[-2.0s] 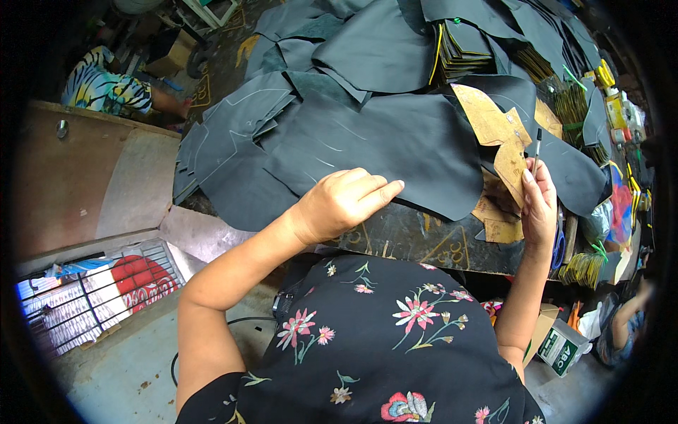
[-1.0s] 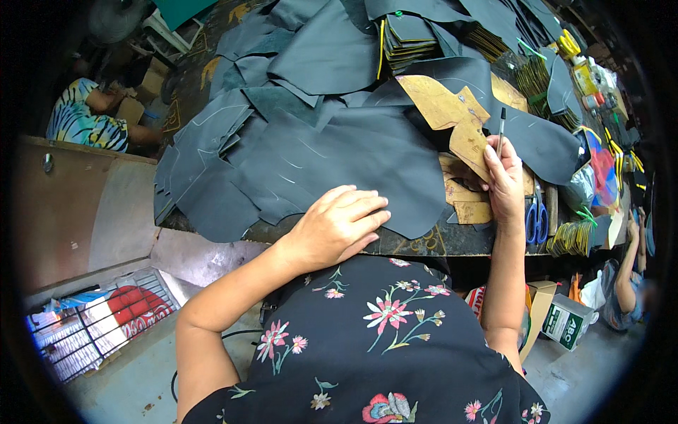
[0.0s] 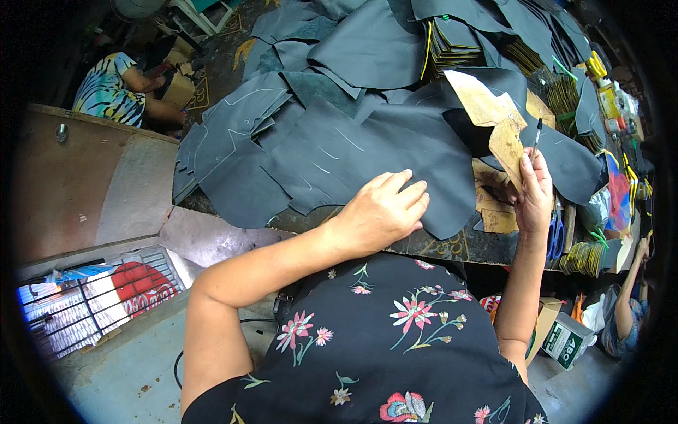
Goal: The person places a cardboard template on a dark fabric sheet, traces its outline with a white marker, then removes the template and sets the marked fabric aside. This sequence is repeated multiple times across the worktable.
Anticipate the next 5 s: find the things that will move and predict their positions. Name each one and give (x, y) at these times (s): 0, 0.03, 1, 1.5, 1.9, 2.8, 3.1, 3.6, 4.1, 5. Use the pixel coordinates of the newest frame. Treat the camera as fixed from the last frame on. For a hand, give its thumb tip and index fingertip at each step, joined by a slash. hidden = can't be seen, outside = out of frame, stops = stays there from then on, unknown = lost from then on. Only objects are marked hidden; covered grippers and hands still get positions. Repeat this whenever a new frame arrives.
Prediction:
wing-shaped cardboard template: (501, 121) (502, 121) (491, 164) (507, 175) (529, 187) (406, 183) (410, 184) (451, 63) (453, 135) (316, 98)
marker pen with black cap: (536, 141) (538, 140) (492, 154) hidden hidden (468, 194) (460, 192) (607, 163) (585, 152) (480, 119)
dark fabric sheet with white marks: (371, 159) (371, 159) (393, 145) (379, 162) (369, 158) (391, 152) (391, 152) (391, 152) (391, 152) (373, 162)
left hand: (413, 223)/(425, 194) (413, 220)/(424, 194) (400, 204)/(415, 177) (381, 197)/(394, 145) (327, 161)/(333, 128) (354, 188)/(350, 165) (354, 192)/(350, 171) (409, 80)/(436, 48) (380, 140)/(379, 117) (265, 107)/(271, 99)
right hand: (525, 155)/(521, 152) (526, 156)/(522, 153) (499, 176)/(503, 166) (529, 203)/(535, 196) (545, 213)/(548, 205) (468, 213)/(466, 197) (462, 221)/(464, 192) (531, 138)/(565, 89) (538, 154)/(539, 117) (471, 139)/(458, 121)

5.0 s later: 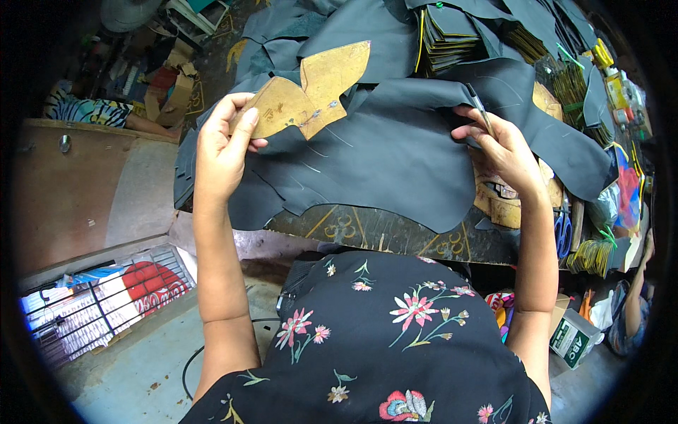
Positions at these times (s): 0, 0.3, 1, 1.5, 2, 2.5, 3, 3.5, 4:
wing-shaped cardboard template: (307, 98) (384, 169) (414, 182) (415, 171) (409, 180) (407, 180) (408, 181) (414, 170) (393, 150)
marker pen with black cap: (482, 111) (480, 114) (471, 192) (477, 188) (472, 198) (471, 198) (475, 198) (517, 157) (413, 138)
left hand: (255, 110)/(262, 101) (335, 145)/(343, 140) (393, 142)/(391, 128) (370, 126)/(376, 100) (370, 153)/(368, 120) (368, 156)/(364, 119) (369, 154)/(367, 121) (416, 218)/(424, 186) (421, 220)/(427, 193)
right hand: (473, 132)/(459, 114) (473, 133)/(459, 115) (460, 218)/(467, 189) (463, 211)/(470, 182) (468, 211)/(468, 185) (465, 217)/(472, 196) (468, 216)/(474, 200) (490, 151)/(476, 158) (387, 151)/(393, 145)

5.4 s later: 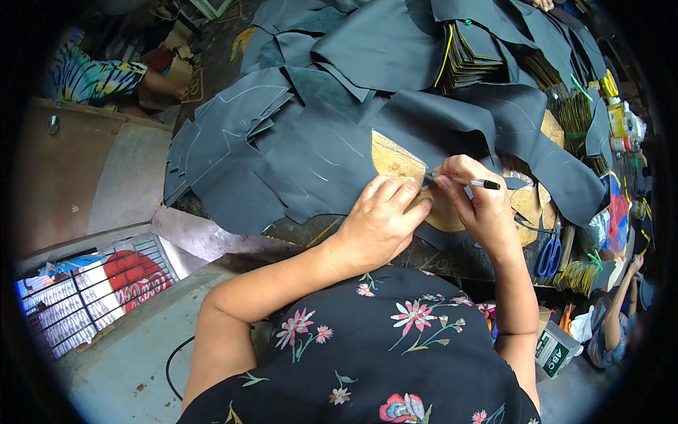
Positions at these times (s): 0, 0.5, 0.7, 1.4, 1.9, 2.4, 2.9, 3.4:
wing-shaped cardboard template: (415, 178) (420, 181) (421, 181) (429, 195) (420, 201) (416, 196) (402, 184) (410, 190)
marker pen with black cap: (463, 181) (484, 180) (493, 199) (511, 231) (467, 220) (454, 226) (434, 208) (446, 214)
left hand: (409, 224)/(429, 202) (411, 222)/(434, 201) (412, 217)/(438, 196) (413, 210)/(445, 195) (407, 200)/(435, 189) (437, 185)/(426, 182) (462, 161)/(425, 179) (460, 167)/(423, 180)
right hand: (439, 181)/(447, 178) (458, 180)/(465, 175) (473, 200)/(475, 198) (490, 230)/(493, 228) (441, 224)/(452, 222) (422, 233)/(433, 226) (401, 210)/(410, 200) (418, 218)/(423, 212)

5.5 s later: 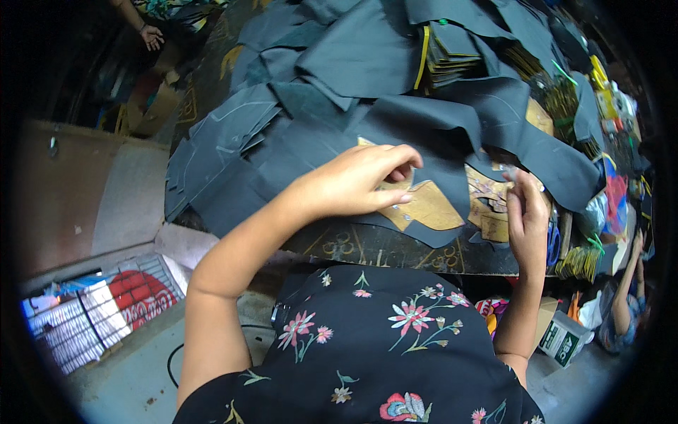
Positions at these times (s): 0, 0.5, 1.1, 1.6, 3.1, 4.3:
wing-shaped cardboard template: (413, 196) (404, 193) (511, 189) stops
marker pen with black cap: (513, 175) (434, 188) (539, 203) (481, 193) (539, 182) (533, 198)
blue-handled scissors: (553, 240) (553, 240) (553, 240) (553, 240) (553, 240) (513, 294)
left hand: (410, 199)/(415, 167) (304, 150)/(300, 130) (372, 238)/(370, 228) (380, 241)/(397, 212) (344, 217)/(381, 222) (379, 222)/(409, 226)
right hand: (512, 189)/(512, 171) (424, 221)/(441, 179) (534, 205)/(535, 207) (448, 190)/(452, 183) (535, 196)/(538, 187) (492, 320)/(503, 304)

